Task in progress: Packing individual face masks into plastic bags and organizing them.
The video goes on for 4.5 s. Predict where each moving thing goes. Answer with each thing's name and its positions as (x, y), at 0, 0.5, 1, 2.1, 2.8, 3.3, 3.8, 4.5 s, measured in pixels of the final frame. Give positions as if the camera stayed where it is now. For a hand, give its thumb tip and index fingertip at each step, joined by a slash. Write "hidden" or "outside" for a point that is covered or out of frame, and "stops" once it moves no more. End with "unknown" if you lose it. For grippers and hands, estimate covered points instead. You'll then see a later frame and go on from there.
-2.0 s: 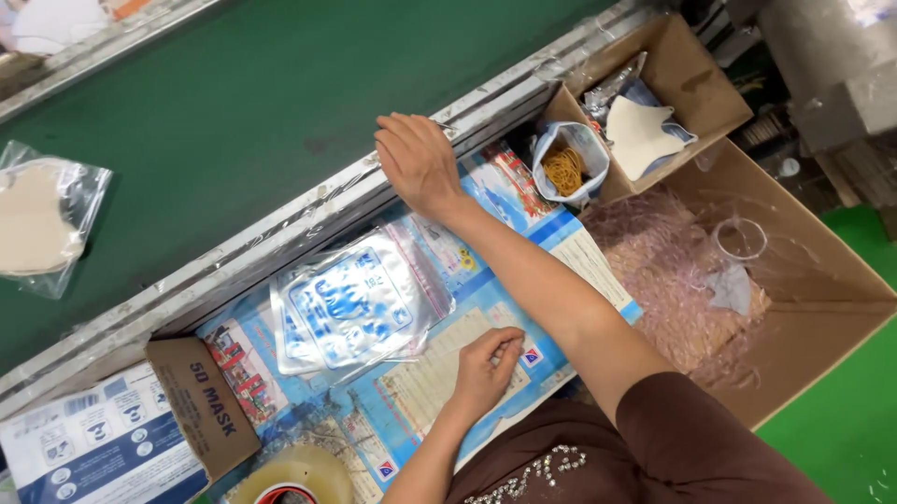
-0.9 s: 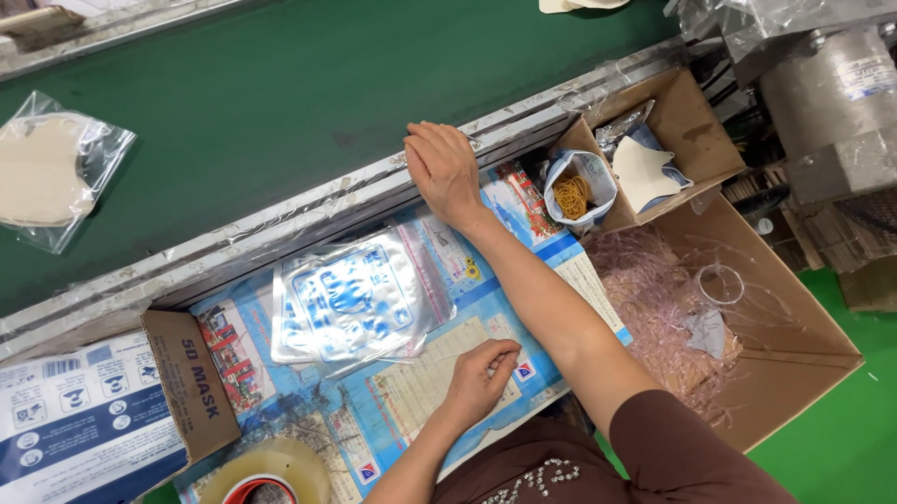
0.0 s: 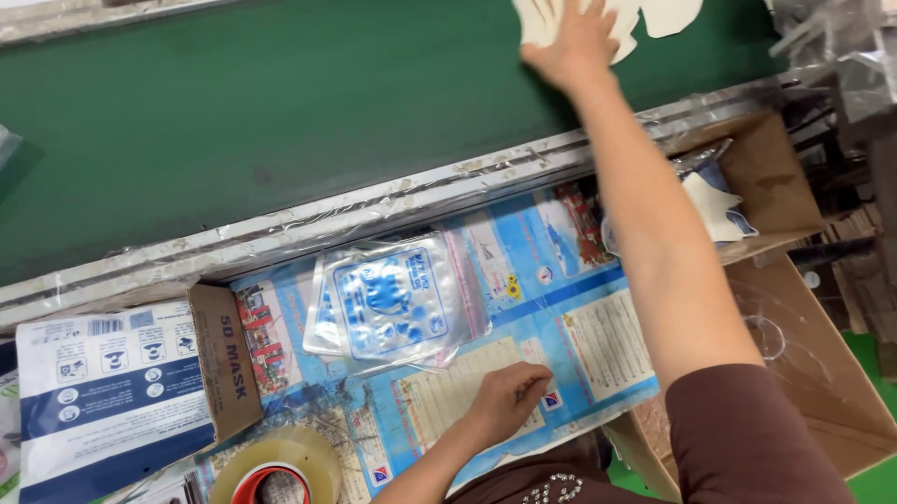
stack of cream face masks: (572, 21) (505, 123) (473, 360) (499, 404) (514, 296) (475, 272) (512, 339) (520, 413)
clear plastic bag: (399, 297) (399, 297) (399, 297) (399, 297) (399, 297) (394, 292) (447, 362) (519, 414)
left hand: (545, 386)/(547, 377) (526, 369)/(501, 330) (478, 389)/(440, 333) (494, 425)/(486, 382) (449, 334)/(446, 309) (415, 279)/(412, 277) (466, 378)/(440, 341) (519, 421)/(505, 390)
right hand: (525, 55)/outside (555, 124)/(550, 90) (506, 380)/(495, 312) (498, 396)/(488, 360) (503, 325)/(494, 295) (468, 298)/(469, 272) (494, 369)/(493, 335) (543, 405)/(523, 390)

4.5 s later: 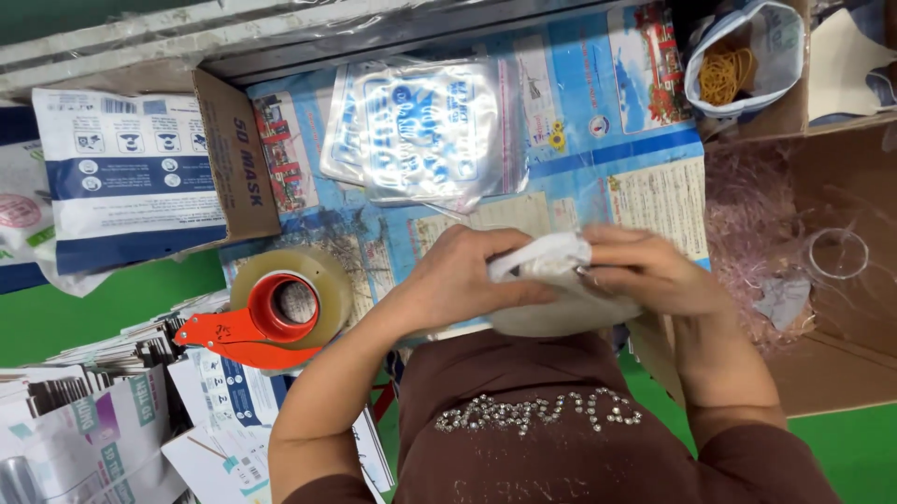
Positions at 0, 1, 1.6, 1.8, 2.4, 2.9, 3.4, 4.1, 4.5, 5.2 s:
stack of cream face masks: (558, 290) (548, 305) (555, 283) (568, 306) (567, 345) (555, 312) outside outside hidden hidden
clear plastic bag: (554, 290) (532, 295) (578, 258) (623, 278) (594, 333) (575, 305) outside outside stops
left hand: (552, 297)/(544, 262) (539, 270)/(529, 198) (520, 248)/(537, 220) (535, 250)/(557, 233) (504, 291)/(527, 283) (495, 301)/(489, 290) (326, 60)/(295, 40) (574, 241)/(579, 230) stops
right hand: (579, 287)/(561, 267) (544, 217)/(541, 193) (793, 282)/(789, 279) (733, 300)/(734, 299) (612, 282)/(604, 273) (617, 279)/(617, 260) (593, 186)/(595, 169) (582, 175)/(587, 162) stops

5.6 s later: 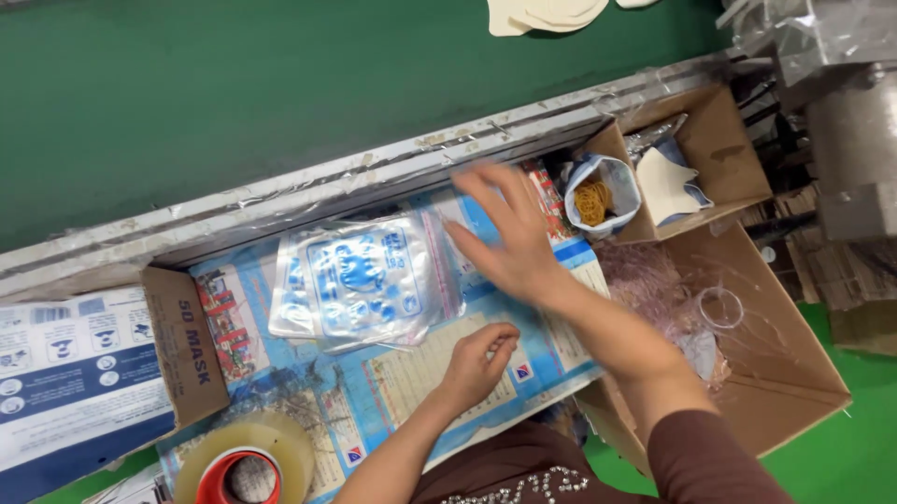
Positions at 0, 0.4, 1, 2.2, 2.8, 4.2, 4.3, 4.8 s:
stack of cream face masks: (547, 14) outside (461, 293) (478, 380) (490, 396) (517, 396) (497, 389) (486, 377)
clear plastic bag: (371, 280) (371, 280) (371, 280) (371, 280) (371, 280) (517, 400) (498, 389) (483, 365)
left hand: (513, 343)/(515, 331) (517, 349)/(518, 339) (459, 325)/(434, 285) (488, 411)/(474, 362) (464, 386)/(473, 362) (513, 407)/(507, 377) (518, 417)/(510, 363) (472, 358)/(459, 355)
right hand: (451, 224)/(462, 176) (507, 15)/outside (514, 316)/(493, 264) (482, 372)/(474, 341) (486, 380)/(465, 339) (486, 398)/(481, 370) (492, 407)/(474, 376) (512, 333)/(512, 326)

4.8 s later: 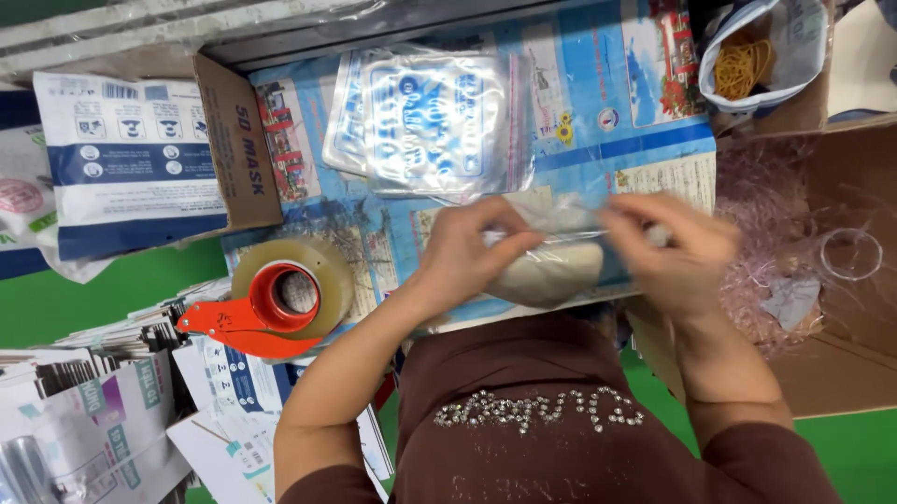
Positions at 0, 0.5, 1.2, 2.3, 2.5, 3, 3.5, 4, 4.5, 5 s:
stack of cream face masks: (549, 266) (535, 280) (536, 243) (556, 343) (553, 337) (441, 59) outside stops
clear plastic bag: (549, 252) (529, 262) (529, 231) (549, 339) (547, 333) (425, 71) outside stops
left hand: (538, 241)/(523, 235) (528, 239)/(523, 205) (496, 225)/(508, 189) (482, 302)/(497, 309) (457, 307)/(477, 306) (362, 125)/(343, 115) (589, 245)/(599, 232) (587, 248)/(593, 237) stops
right hand: (594, 225)/(597, 217) (539, 223)/(541, 205) outside (611, 283)/(610, 286) (636, 310)/(610, 280) (660, 182)/(669, 167) (614, 21)/outside outside stops

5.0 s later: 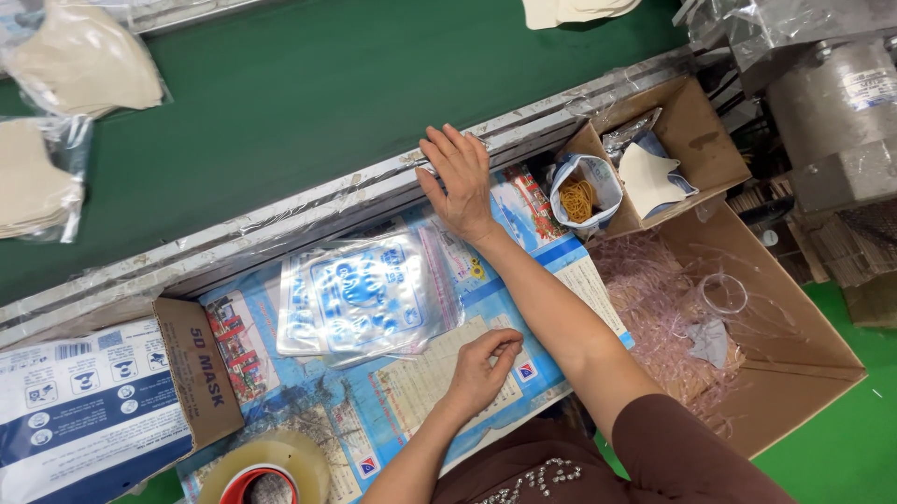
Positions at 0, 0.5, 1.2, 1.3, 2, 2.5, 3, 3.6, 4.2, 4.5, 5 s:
stack of cream face masks: (577, 11) (577, 11) (457, 41) (441, 111) (530, 339) (453, 378) (476, 381) (489, 390) (505, 407) (461, 248) (458, 269)
clear plastic bag: (371, 297) (371, 297) (371, 297) (371, 297) (371, 297) (371, 297) (371, 297) (371, 297) (371, 297) (371, 297) (361, 282)
left hand: (517, 347)/(519, 337) (518, 348)/(520, 337) (511, 351)/(509, 337) (487, 340)/(453, 297) (457, 412)/(410, 319) (471, 397)/(457, 367) (457, 410)/(462, 386) (473, 404)/(472, 368) (472, 409)/(491, 376) (404, 278)/(391, 260) (391, 284)/(387, 276)
right hand: (419, 171)/(425, 140) (376, 168)/(365, 123) (481, 40)/(472, 20) (486, 125)/(472, 93) (492, 367)/(482, 330) (470, 384)/(456, 335) (516, 391)/(474, 354) (487, 381)/(474, 345) (492, 391)/(461, 355) (453, 278)/(450, 258) (456, 295)/(447, 267)

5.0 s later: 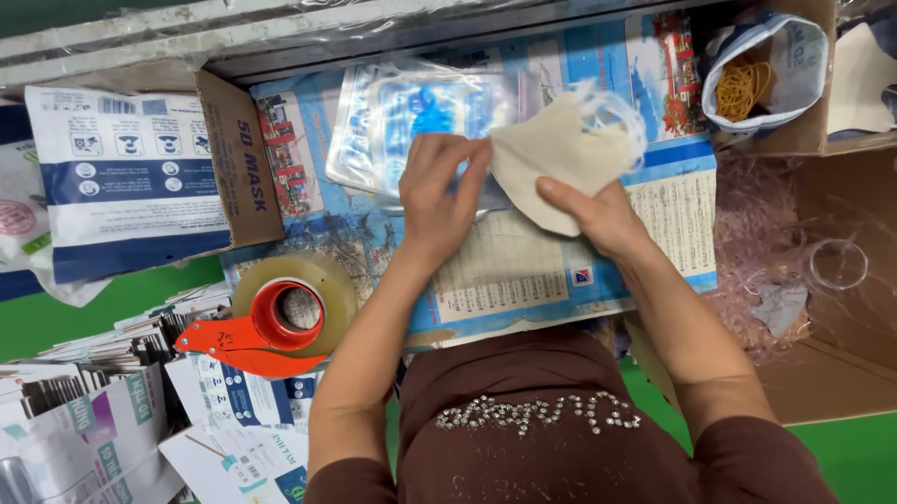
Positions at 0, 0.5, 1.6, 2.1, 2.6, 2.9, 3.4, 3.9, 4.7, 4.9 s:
stack of cream face masks: (563, 157) (568, 218) (518, 280) (534, 301) (547, 291) (576, 312) (565, 353) (556, 316) hidden hidden
clear plastic bag: (442, 140) (475, 235) (517, 274) (531, 291) (541, 280) (583, 297) (564, 350) (556, 318) hidden hidden
thin pink adhesive backing strip: hidden hidden hidden hidden (858, 273) (745, 283) hidden hidden hidden hidden
left hand: (476, 152)/(474, 140) (480, 230)/(444, 164) (524, 243)/(517, 235) (533, 271)/(522, 199) (517, 260)/(527, 220) (548, 280)/(565, 252) (498, 301)/(518, 298) (488, 306)/(484, 301) (529, 235)/(515, 166) (479, 209)/(471, 164)
right hand: (546, 187)/(546, 147) (528, 263)/(536, 212) (547, 249)/(549, 237) (536, 218)/(536, 193) outside (741, 286)/(747, 295) (614, 295)/(606, 288) (614, 266)/(622, 253) (604, 172)/(608, 154) (620, 93)/(625, 72)

